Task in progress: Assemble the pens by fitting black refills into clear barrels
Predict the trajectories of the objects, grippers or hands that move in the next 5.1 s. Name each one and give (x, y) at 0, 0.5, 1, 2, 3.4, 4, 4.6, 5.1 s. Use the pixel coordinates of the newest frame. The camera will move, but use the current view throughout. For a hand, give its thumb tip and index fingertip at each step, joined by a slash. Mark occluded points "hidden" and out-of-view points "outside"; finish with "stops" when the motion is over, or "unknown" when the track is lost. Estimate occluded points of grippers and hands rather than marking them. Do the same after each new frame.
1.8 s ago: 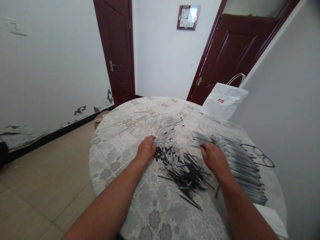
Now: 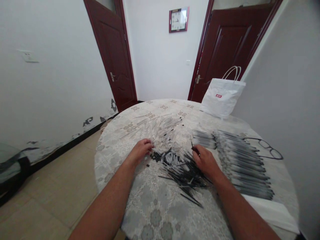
clear pen barrel: (150, 141) (161, 136) (165, 149) (171, 148) (150, 138) (151, 139) (158, 142) (160, 143)
black pen refill: (193, 147) (197, 144) (183, 153) (181, 151) hidden hidden hidden hidden
left hand: (153, 147)/(153, 146) (167, 144)/(167, 144) (173, 151)/(171, 149) (173, 150)/(172, 149) (150, 136)/(152, 139) (154, 137)/(155, 140) (163, 142)/(162, 143) (165, 144)/(165, 143)
right hand: (194, 152)/(192, 150) (193, 148)/(191, 150) (190, 152)/(191, 150) (199, 149)/(190, 145) (179, 156)/(181, 158) (179, 153)/(179, 153) (177, 149)/(177, 146) (176, 149)/(176, 147)

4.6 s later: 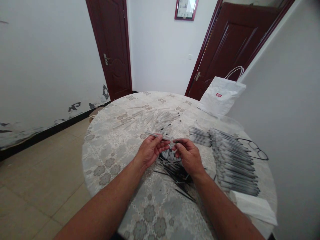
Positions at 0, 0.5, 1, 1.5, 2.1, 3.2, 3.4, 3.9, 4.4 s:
clear pen barrel: (158, 137) (160, 138) (162, 139) (163, 141) stops
left hand: (163, 137)/(161, 137) (165, 139)/(164, 138) (167, 140)/(165, 139) (170, 142)/(167, 141) (170, 143)/(168, 142) stops
right hand: (178, 145)/(176, 142) (176, 145)/(175, 143) (175, 146)/(174, 144) (180, 145)/(177, 153) (180, 146)/(177, 155) (177, 148)/(176, 154) (177, 149)/(175, 151) (178, 148)/(178, 155) (179, 148)/(177, 153)

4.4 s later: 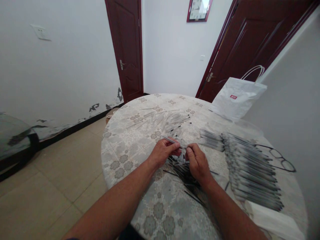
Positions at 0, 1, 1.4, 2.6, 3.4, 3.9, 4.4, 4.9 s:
clear pen barrel: (174, 143) (183, 138) (182, 139) (177, 141) (174, 142) (174, 143) (178, 145) (209, 145)
left hand: (180, 144)/(178, 145) (159, 144)/(160, 141) (158, 145)/(159, 142) (162, 132)/(160, 132) (164, 133)/(163, 133) (165, 134)/(165, 134) (175, 141)/(175, 140) (164, 132)/(164, 134)
right hand: (189, 149)/(187, 154) (193, 147)/(192, 143) (193, 147)/(192, 144) (187, 151)/(185, 147) (184, 152)/(181, 149) (183, 150)/(184, 154) (185, 151)/(183, 150) (214, 147)/(213, 148)

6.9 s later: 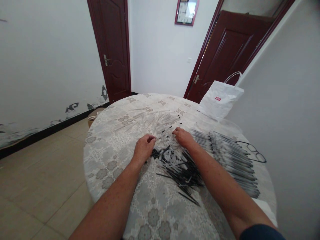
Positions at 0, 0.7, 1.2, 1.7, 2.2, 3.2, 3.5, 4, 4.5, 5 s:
clear pen barrel: hidden (173, 138) (189, 137) (173, 146) (166, 142) (161, 138) (163, 140) (165, 142) (167, 146) (173, 152)
black pen refill: hidden hidden hidden hidden (193, 154) (186, 147) (179, 151) (176, 151) (177, 153) hidden
left hand: (156, 140)/(157, 139) (158, 141)/(158, 141) (164, 142)/(164, 141) (170, 144)/(171, 145) (165, 139)/(166, 139) (163, 140)/(161, 136) (164, 141)/(163, 140) (167, 142)/(163, 141) (174, 150)/(170, 147) (177, 154)/(175, 153)
right hand: (177, 136)/(173, 135) (177, 143)/(176, 143) (197, 138)/(193, 135) (181, 157)/(180, 152) (196, 156)/(196, 158) (190, 153)/(187, 150) (184, 157)/(180, 154) (182, 158)/(178, 154) (182, 158)/(177, 155) (183, 159)/(181, 157)

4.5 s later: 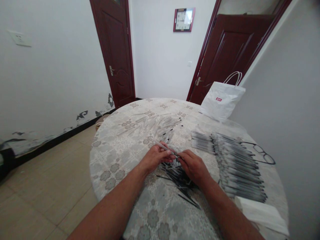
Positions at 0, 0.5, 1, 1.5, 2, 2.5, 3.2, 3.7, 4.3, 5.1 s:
clear pen barrel: (166, 148) (171, 154) (155, 141) (152, 139) (152, 140) (160, 144) (164, 148) (165, 149) (167, 148) (168, 148)
left hand: (171, 152)/(168, 149) (174, 156)/(173, 155) (159, 140)/(159, 141) (158, 141)/(157, 139) (159, 141)/(157, 140) (167, 147)/(165, 145) (173, 152)/(171, 150) (174, 154)/(172, 152) (172, 151)/(170, 148) (169, 148)/(168, 147)
right hand: (180, 160)/(175, 157) (180, 160)/(178, 159) (191, 155)/(189, 154) (182, 159)/(180, 158) (178, 159)/(179, 159) (180, 155)/(179, 154) (179, 157)/(177, 155) (180, 155)/(178, 157) (182, 156)/(181, 157) (184, 155)/(183, 160)

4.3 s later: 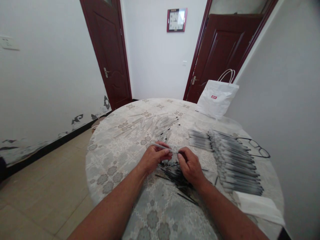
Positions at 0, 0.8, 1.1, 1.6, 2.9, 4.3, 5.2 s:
clear pen barrel: (164, 147) (166, 147) (167, 146) (166, 146) (171, 144) (168, 147) (168, 147)
left hand: (169, 150)/(167, 148) (166, 148)/(165, 146) (166, 147)/(164, 145) (167, 148)/(166, 147) (155, 145)/(153, 145) (155, 140)/(153, 140) (158, 142)/(155, 142)
right hand: (180, 155)/(178, 156) (182, 153)/(181, 159) (182, 154)/(181, 152) (182, 153)/(182, 161) (185, 151)/(182, 150) (182, 154)/(179, 151) (179, 156)/(175, 152)

